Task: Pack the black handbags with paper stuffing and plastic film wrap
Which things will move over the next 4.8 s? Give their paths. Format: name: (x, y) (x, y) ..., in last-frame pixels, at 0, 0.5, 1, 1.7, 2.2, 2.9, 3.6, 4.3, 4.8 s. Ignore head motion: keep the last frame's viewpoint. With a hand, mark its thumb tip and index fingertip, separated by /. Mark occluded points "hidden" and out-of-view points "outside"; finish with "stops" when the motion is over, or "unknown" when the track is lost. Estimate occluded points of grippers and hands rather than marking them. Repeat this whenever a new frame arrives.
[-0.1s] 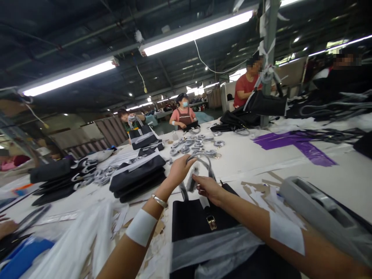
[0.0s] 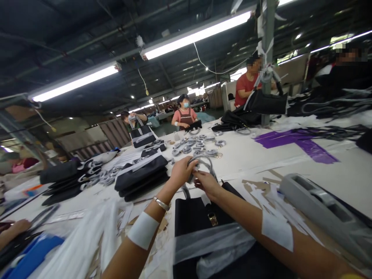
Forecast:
black handbag with film-wrapped handles: (218, 235) (220, 240) (222, 245) (225, 248) (218, 249) (219, 244) (218, 246) stops
coiled grey shoulder strap: (195, 172) (208, 172) (209, 175) (211, 180) (210, 181) (206, 185) (208, 184) (207, 186) (206, 190)
white paper wrapping strip: hidden hidden hidden hidden hidden (273, 191) (206, 192) (198, 187) (202, 194)
left hand: (196, 161)/(195, 162) (197, 167)/(199, 164) (201, 174)/(201, 167) (203, 184)/(205, 174) (201, 186)/(200, 179) (199, 188)/(197, 182) (201, 187)/(200, 181) (202, 192)/(199, 182) (203, 195)/(202, 189)
right hand: (191, 170)/(192, 175) (199, 171)/(193, 171) (202, 176)/(196, 175) (204, 181)/(200, 182) (202, 186)/(197, 191) (269, 205)/(268, 207) (203, 192)/(202, 191) (204, 189)/(202, 194) (210, 199)/(206, 195)

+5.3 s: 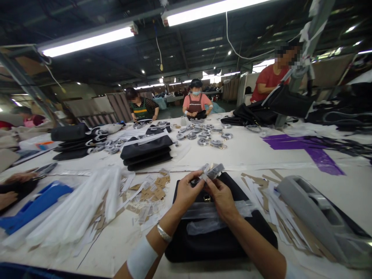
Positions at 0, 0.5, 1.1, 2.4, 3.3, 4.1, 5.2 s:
coiled grey shoulder strap: (212, 172) (212, 173) (210, 174) (206, 173) (207, 174) (199, 174) (207, 176)
left hand: (204, 180)/(203, 173) (205, 179)/(205, 176) (206, 186)/(209, 178) (206, 183)/(201, 176) (206, 185)/(201, 177) (202, 188)/(199, 179) (206, 186)/(206, 178)
right hand: (207, 179)/(204, 176) (208, 180)/(205, 177) (207, 181)/(205, 177) (355, 225)/(352, 230) outside/(368, 265) (203, 184)/(205, 190) (214, 187)/(207, 185)

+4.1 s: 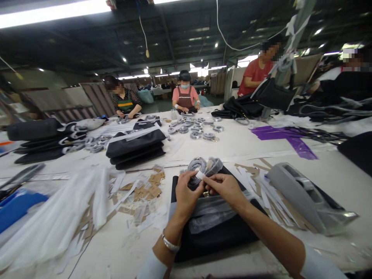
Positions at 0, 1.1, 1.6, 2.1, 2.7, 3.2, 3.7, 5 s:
black handbag with film-wrapped handles: (210, 215) (211, 215) (205, 209) (204, 206) stops
coiled grey shoulder strap: (198, 168) (206, 169) (190, 153) stops
white paper wrapping strip: (201, 176) (205, 176) (189, 152) stops
brown hang tag: hidden hidden hidden hidden (152, 175) (149, 160) (172, 174) (186, 166)
left hand: (201, 182)/(199, 173) (206, 179)/(205, 172) (184, 146)/(185, 145) (189, 162)/(189, 155) (155, 172)/(152, 173) (150, 150)/(151, 153) (163, 157)/(162, 158) (189, 167)/(189, 164)
right hand: (204, 178)/(205, 183) (213, 180)/(206, 179) (220, 184)/(214, 184) (220, 187)/(213, 186) (213, 190)/(206, 190) (185, 166)/(180, 166) (167, 170)/(163, 164) (189, 163)/(193, 169)

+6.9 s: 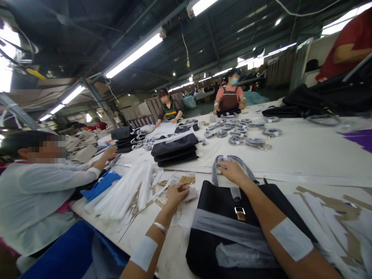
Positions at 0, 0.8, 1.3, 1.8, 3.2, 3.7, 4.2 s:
black handbag with film-wrapped handles: (238, 229) (252, 233) (250, 235) (251, 242) (170, 114) (166, 146) (175, 139)
left hand: (191, 189)/(189, 183) (201, 206)/(199, 216) (200, 205)/(204, 206) (200, 208)/(203, 204) (144, 111)/(145, 115) unknown
right hand: (220, 168)/(215, 165) (294, 208)/(298, 208) (309, 239)/(314, 219) (292, 226)/(295, 215) (186, 96)/(187, 91) (186, 129)/(189, 128) (276, 260)/(262, 242)

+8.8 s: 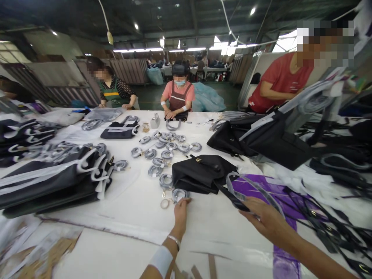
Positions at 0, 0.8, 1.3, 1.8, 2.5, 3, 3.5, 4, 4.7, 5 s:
black handbag with gold clasp: (203, 173) outside outside outside (267, 275) (260, 270) outside outside outside outside
left hand: (187, 198)/(191, 200) (240, 261)/(231, 249) outside/(237, 277) outside/(224, 274) outside outside unknown

